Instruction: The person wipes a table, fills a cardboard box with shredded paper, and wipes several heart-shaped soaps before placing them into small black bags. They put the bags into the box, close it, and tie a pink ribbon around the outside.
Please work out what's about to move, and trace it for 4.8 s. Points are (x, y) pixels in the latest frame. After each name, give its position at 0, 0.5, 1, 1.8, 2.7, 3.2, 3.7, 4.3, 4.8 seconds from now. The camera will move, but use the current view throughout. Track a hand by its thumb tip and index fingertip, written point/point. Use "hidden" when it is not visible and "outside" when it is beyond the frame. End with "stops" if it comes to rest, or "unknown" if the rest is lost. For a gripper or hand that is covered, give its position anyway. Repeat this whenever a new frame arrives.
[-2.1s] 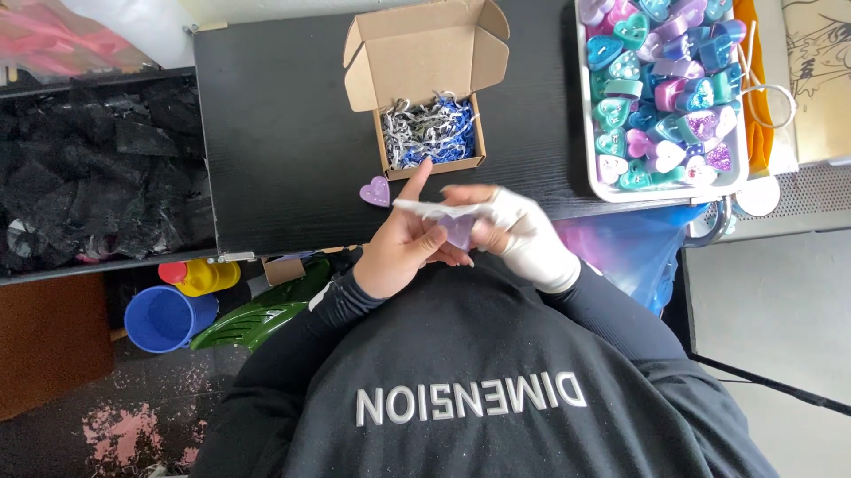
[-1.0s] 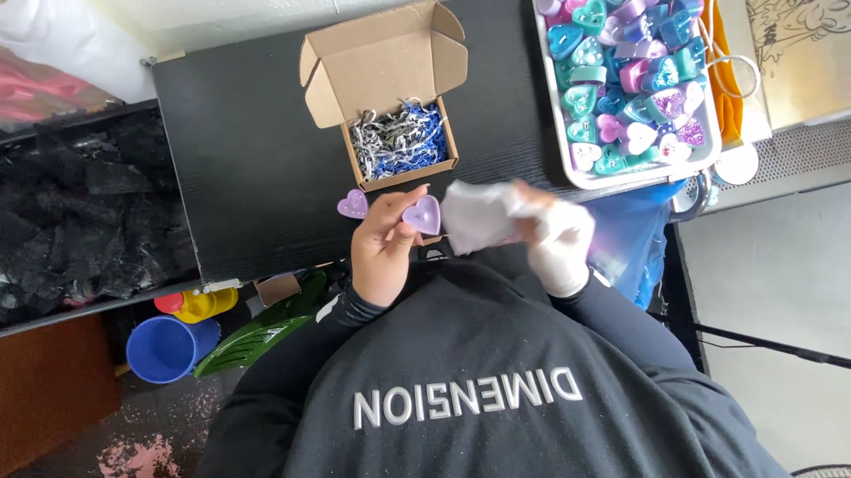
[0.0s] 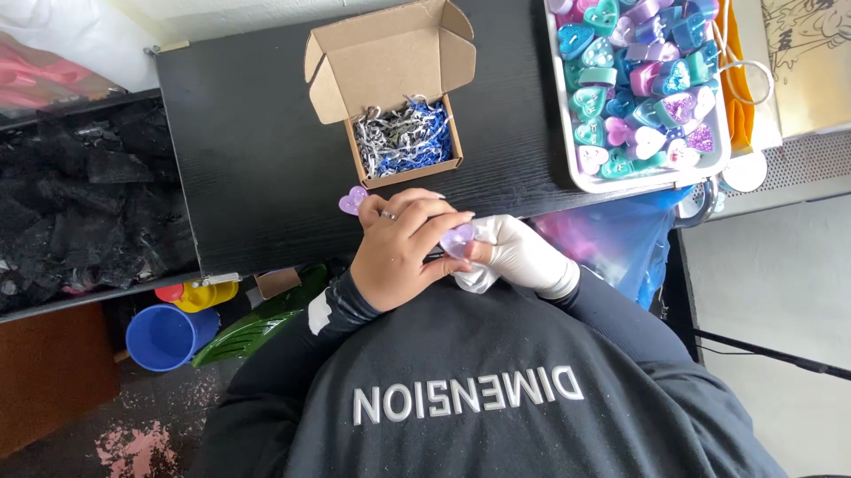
white wipe: (476, 270) (507, 157) (528, 124) (571, 105) stops
purple heart soap: (457, 240) (415, 229) (408, 218) (388, 210) (388, 210) (388, 210) (388, 210) (388, 210) (442, 193)
small black mesh bag: hidden hidden hidden hidden (106, 148) (337, 242) (379, 249) (376, 248) (408, 221)
left hand: (469, 269)/(466, 217) (441, 243)/(414, 213) (435, 230)/(409, 204) (364, 230)/(341, 206) (122, 167)/(104, 172) (321, 246)/(300, 247) (369, 253)/(352, 253) (392, 273)/(378, 190) (420, 233)/(408, 188)
right hand: (467, 249)/(459, 257) (514, 181)/(517, 156) (536, 156)/(537, 148) (480, 177)/(482, 137) (499, 177)/(521, 146) (398, 247)/(403, 235) (393, 261)/(401, 266) (396, 290)/(404, 264) (461, 218)/(448, 182)

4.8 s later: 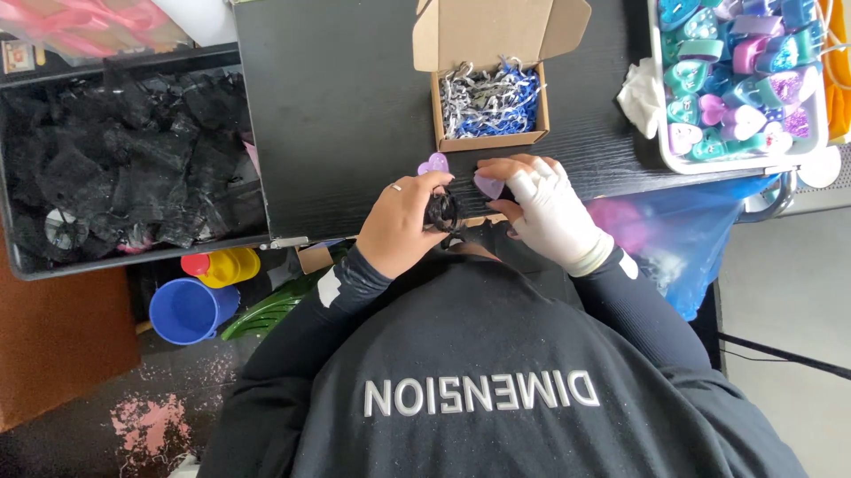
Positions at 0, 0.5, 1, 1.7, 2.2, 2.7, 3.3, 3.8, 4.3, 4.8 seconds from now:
purple heart soap: (489, 183) (516, 184) (478, 195) (460, 198) (446, 200) (458, 202) (463, 210) (464, 212) (489, 208) (515, 225)
small black mesh bag: (443, 210) (452, 196) (454, 197) (456, 196) (450, 198) (461, 194) (463, 201) (464, 207) (490, 201) (511, 212)
left hand: (452, 223)/(448, 177) (471, 216)/(455, 159) (469, 219)/(458, 159) (467, 216)/(455, 154) (472, 214)/(455, 155) (440, 181)/(435, 179) (432, 186)/(428, 187) (418, 189)/(410, 190) (454, 185)/(437, 153) (496, 238)/(482, 156)
right hand: (495, 212)/(489, 174) (504, 217)/(514, 169) (488, 216)/(472, 176) (452, 225)/(469, 171) (461, 204)/(465, 174) (485, 203)/(483, 175) (474, 224)/(471, 160) (465, 202)/(460, 188) (493, 193)/(503, 188) (521, 189)/(533, 169)

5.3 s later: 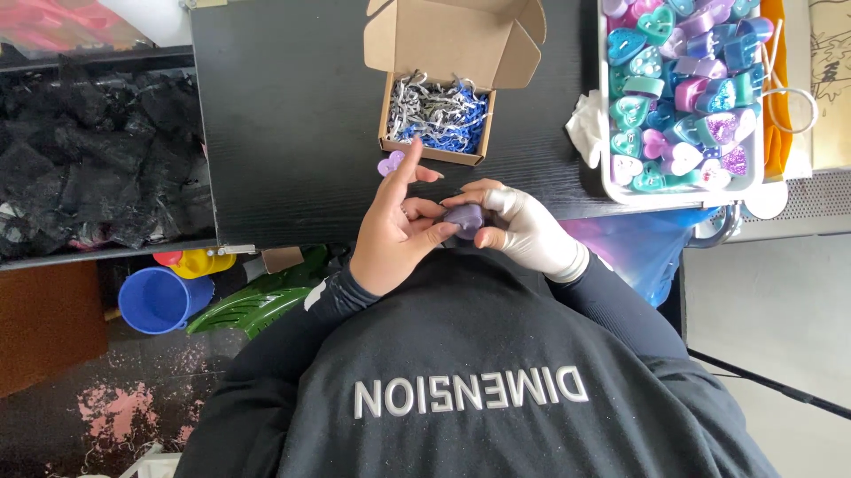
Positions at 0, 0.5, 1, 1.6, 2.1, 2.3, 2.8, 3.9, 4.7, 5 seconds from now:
purple heart soap: (463, 219) (463, 209) (512, 155) (453, 135) (440, 137) (440, 136) (442, 132) (469, 146) stops
purple heart soap: (391, 165) (391, 165) hidden hidden hidden hidden hidden (409, 176) (459, 205) (459, 205)
small black mesh bag: (463, 220) (463, 210) (508, 154) (451, 133) (437, 132) (439, 129) (441, 128) (465, 139) stops
cardboard box with shredded paper: (441, 93) (441, 93) (441, 93) (468, 113) (463, 99) (466, 100) (473, 102) (489, 112) stops
left hand: (451, 230)/(412, 142) (456, 224)/(429, 149) (436, 176)/(419, 126) (449, 191)/(442, 165) (441, 183)/(446, 161) (442, 183)/(447, 161) (441, 181)/(449, 161) (420, 191)/(404, 148) (256, 167)/(254, 163) (193, 174)/(177, 166)
right hand: (478, 242)/(452, 206) (471, 216)/(456, 202) (523, 145)/(505, 140) (451, 138)/(453, 114) (438, 127)/(439, 110) (449, 122)/(443, 100) (461, 151)/(443, 116) (552, 183)/(556, 170) (489, 195)/(495, 185) (491, 193)/(489, 182)

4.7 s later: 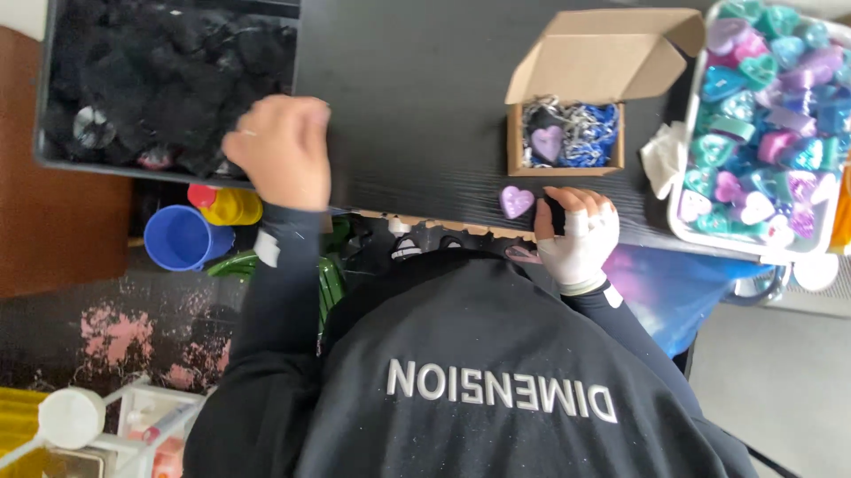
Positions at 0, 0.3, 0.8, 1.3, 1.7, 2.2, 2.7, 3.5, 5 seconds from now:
purple heart soap: (516, 202) (516, 202) (516, 202) (516, 202) (516, 202) (516, 202) (516, 202) (537, 220) (482, 197)
small black mesh bag: hidden (257, 117) (341, 134) (495, 226) (501, 228) (494, 223) (490, 229) (481, 202) (480, 197)
left hand: (325, 120)/(325, 115) (252, 117)/(240, 105) (323, 112)/(305, 149) (491, 190)/(466, 213) (480, 186)/(472, 178) (462, 202)/(470, 152) (493, 257)/(517, 176) (493, 238)/(503, 166) (483, 224)/(507, 157)
right hand: (541, 201)/(551, 192) (543, 200)/(546, 187) (545, 209)/(551, 204) (481, 262)/(506, 240) (512, 244)/(541, 245) (512, 257)/(543, 257) (492, 261)/(505, 246) (516, 239)/(540, 200) (471, 229)/(501, 181)

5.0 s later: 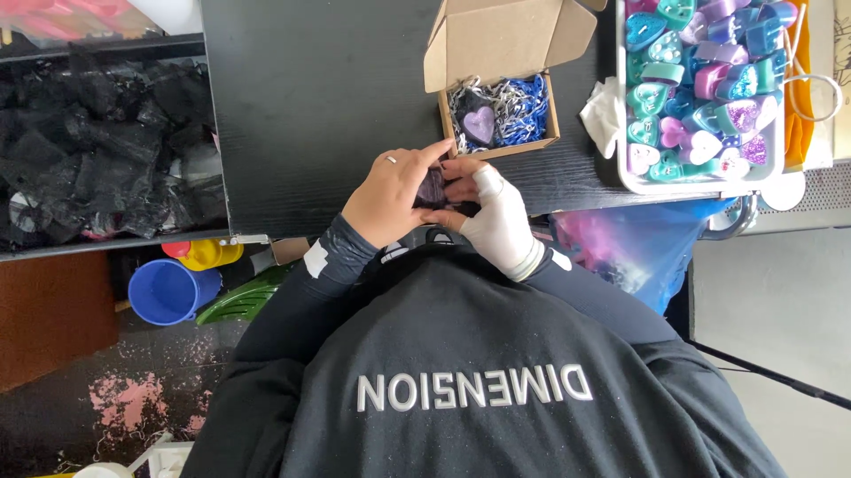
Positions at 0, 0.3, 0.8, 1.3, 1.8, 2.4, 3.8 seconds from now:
left hand: (444, 213)/(448, 143) (443, 207)/(447, 137) (435, 173)/(441, 152) (439, 187)/(442, 165) (435, 186)/(443, 165) (428, 185)/(435, 158) (402, 152)/(397, 150)
right hand: (431, 221)/(449, 167) (435, 207)/(443, 159) (464, 185)/(460, 160) (466, 190)/(465, 161) (460, 195)/(471, 183) (459, 202)/(460, 170) (490, 223)/(500, 181)

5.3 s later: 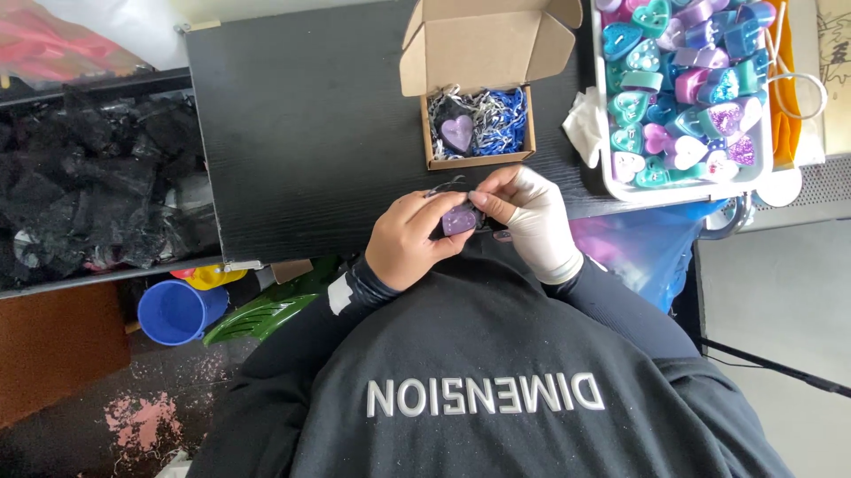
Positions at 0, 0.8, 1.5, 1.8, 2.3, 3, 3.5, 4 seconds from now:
purple heart soap: (459, 220) (508, 176) (535, 147) (494, 161) stops
small black mesh bag: (460, 214) (512, 173) (538, 145) (498, 158) (502, 159) (504, 159) (501, 160) (498, 164)
cardboard box with shredded paper: (479, 102) (479, 102) (485, 132) (473, 133) (468, 125) stops
left hand: (467, 229)/(459, 195) (520, 190)/(520, 139) (487, 205)/(483, 172) (484, 205)/(480, 179) (492, 174)/(498, 133) (490, 176)/(491, 136) (486, 166)/(496, 131) (489, 179)/(501, 132)
right hand: (479, 196)/(488, 189) (521, 174)/(520, 164) (551, 140)/(561, 134) (503, 159)/(522, 149) (499, 165)/(511, 144) (526, 169)/(540, 155) (484, 215)/(491, 181) (496, 200)/(504, 186)

